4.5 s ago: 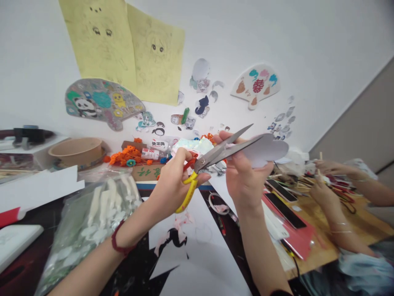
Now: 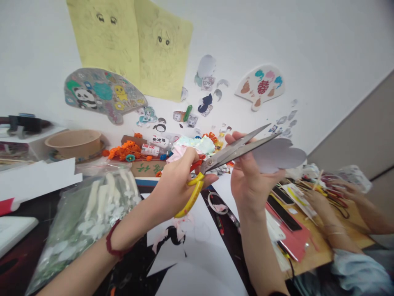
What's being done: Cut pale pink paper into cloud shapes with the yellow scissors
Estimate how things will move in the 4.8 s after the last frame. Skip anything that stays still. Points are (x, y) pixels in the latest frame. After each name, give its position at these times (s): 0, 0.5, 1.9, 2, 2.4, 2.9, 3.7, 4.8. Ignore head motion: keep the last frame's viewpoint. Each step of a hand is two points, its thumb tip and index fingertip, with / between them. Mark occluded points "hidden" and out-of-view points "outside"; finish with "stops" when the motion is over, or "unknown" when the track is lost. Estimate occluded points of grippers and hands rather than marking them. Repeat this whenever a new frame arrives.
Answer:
yellow-handled scissors: (214, 161) (212, 160) (195, 140) (187, 134) (179, 133) stops
pale pink paper cloud: (278, 155) (280, 156) (213, 162) (211, 157) (208, 154) stops
left hand: (215, 174)/(194, 170) (215, 174)/(192, 171) (208, 173)/(182, 157) (205, 167)/(180, 154) (208, 162)/(176, 151) (206, 161)/(176, 152) stops
right hand: (236, 148)/(247, 139) (237, 149)/(252, 142) (196, 177)/(209, 183) (195, 177)/(206, 178) (190, 172)/(199, 171) (189, 174)/(196, 167) (194, 169)/(203, 174) (197, 168)/(207, 174)

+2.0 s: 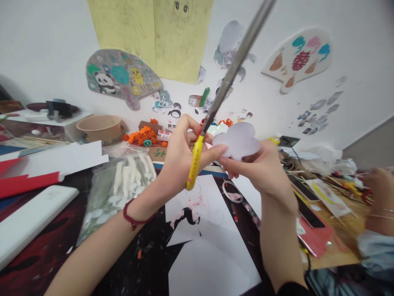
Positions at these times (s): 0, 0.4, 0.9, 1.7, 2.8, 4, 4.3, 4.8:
yellow-handled scissors: (212, 113) (204, 112) (207, 112) (202, 111) stops
left hand: (231, 152)/(202, 137) (236, 145)/(199, 132) (234, 144)/(199, 134) (233, 143)/(200, 132) (231, 146)/(200, 134) (226, 143)/(196, 132) (229, 146)/(194, 135) (229, 143)/(195, 135)
right hand: (218, 162)/(229, 164) (213, 156)/(222, 156) (211, 159)/(218, 152) (217, 153)/(225, 159) (220, 153)/(230, 160) (216, 157)/(220, 152) (222, 150)/(225, 150) (216, 158)/(223, 155)

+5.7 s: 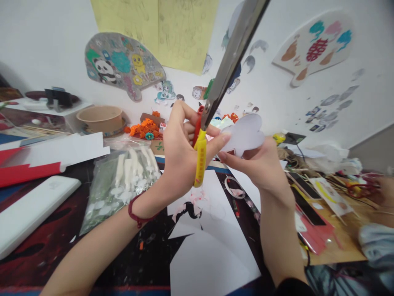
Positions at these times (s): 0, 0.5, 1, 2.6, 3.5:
yellow-handled scissors: (212, 104) (236, 106) (251, 141) (256, 147) (211, 126)
pale pink paper cloud: (243, 134) (305, 119) outside outside outside
left hand: (241, 136)/(202, 125) (245, 153)/(213, 127) (252, 162)/(227, 147) (256, 163)/(226, 154) (206, 136)/(196, 131)
right hand: (217, 155)/(231, 155) (254, 134)/(262, 131) (312, 132)/(339, 122) (299, 134)/(316, 126) (328, 115)/(338, 113)

